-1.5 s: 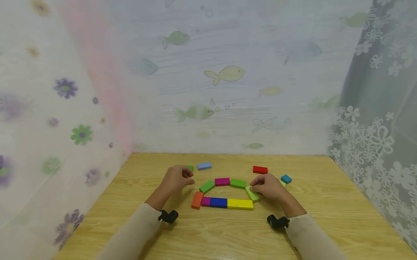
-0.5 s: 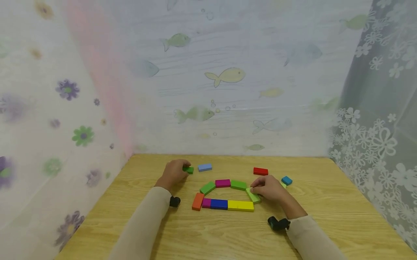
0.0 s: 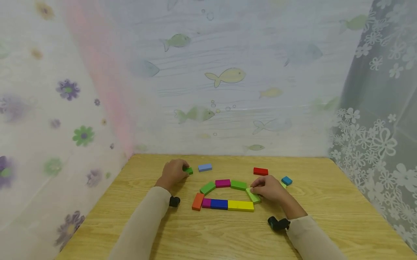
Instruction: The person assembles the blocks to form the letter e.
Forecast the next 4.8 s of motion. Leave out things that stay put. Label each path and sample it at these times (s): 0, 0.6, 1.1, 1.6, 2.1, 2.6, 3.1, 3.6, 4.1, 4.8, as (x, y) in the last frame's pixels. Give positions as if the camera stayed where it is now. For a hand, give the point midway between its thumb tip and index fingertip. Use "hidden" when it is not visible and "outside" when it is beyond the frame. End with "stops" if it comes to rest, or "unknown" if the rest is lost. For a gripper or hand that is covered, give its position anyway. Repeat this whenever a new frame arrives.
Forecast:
green rectangular block: (188, 170) (188, 168) (188, 172) (187, 176) (187, 182) (188, 191) (190, 209) (191, 221) (194, 222) (197, 221)
left hand: (188, 171) (187, 170) (188, 171) (189, 173) (186, 178) (187, 189) (187, 204) (189, 214) (191, 216) (193, 215)

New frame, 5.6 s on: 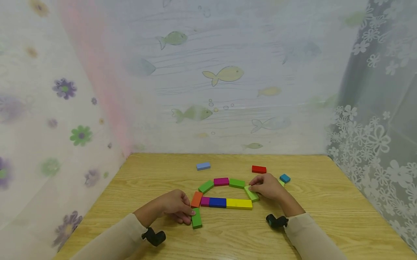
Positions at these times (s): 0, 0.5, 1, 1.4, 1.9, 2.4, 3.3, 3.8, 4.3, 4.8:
left hand: (191, 210) (191, 210) (190, 205) (192, 187) (196, 171) (195, 164) (198, 166) (197, 164) (196, 167) (196, 170)

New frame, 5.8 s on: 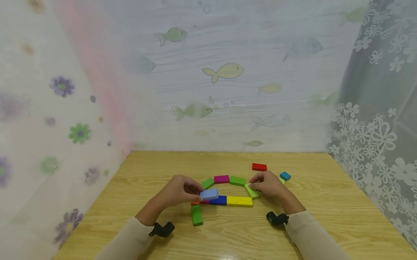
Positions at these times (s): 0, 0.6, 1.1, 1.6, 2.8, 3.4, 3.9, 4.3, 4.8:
light blue rectangular block: (209, 194) (211, 215) (211, 229) (210, 233) stops
left hand: (201, 195) (203, 214) (202, 225) (201, 227) (201, 229) (196, 194) (198, 198) (206, 228) (204, 232)

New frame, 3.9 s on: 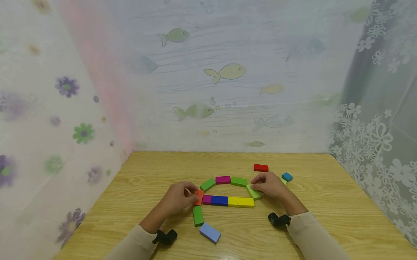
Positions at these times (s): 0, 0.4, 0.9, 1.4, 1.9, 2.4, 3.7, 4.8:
left hand: (199, 197) (207, 227) (205, 231) stops
right hand: (250, 185) (250, 186) (249, 186) (249, 185) (250, 180) (255, 164) (260, 169) (260, 174)

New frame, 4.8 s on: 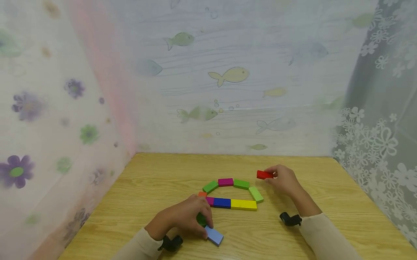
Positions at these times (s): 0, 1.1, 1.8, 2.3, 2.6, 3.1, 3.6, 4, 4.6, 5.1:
red rectangular block: (265, 175) (253, 196) (243, 228) (239, 238) (236, 241) stops
right hand: (262, 177) (250, 199) (242, 230) (238, 241) (235, 243) (233, 243) (232, 244) (232, 244) (232, 243) (240, 222)

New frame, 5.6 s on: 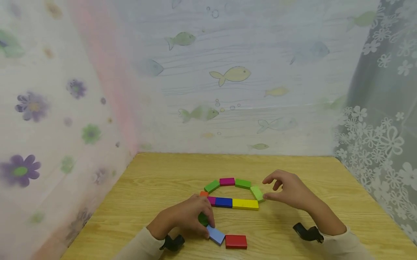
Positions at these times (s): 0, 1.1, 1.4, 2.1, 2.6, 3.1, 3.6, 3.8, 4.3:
small lime green block: (286, 185) (286, 185) (286, 185) (285, 185) (283, 186) (284, 186) (282, 187) (280, 189) (275, 194)
right hand: (261, 190) (289, 182) (290, 183) (288, 185) (283, 188) (283, 187) (280, 188) (279, 190) (273, 197)

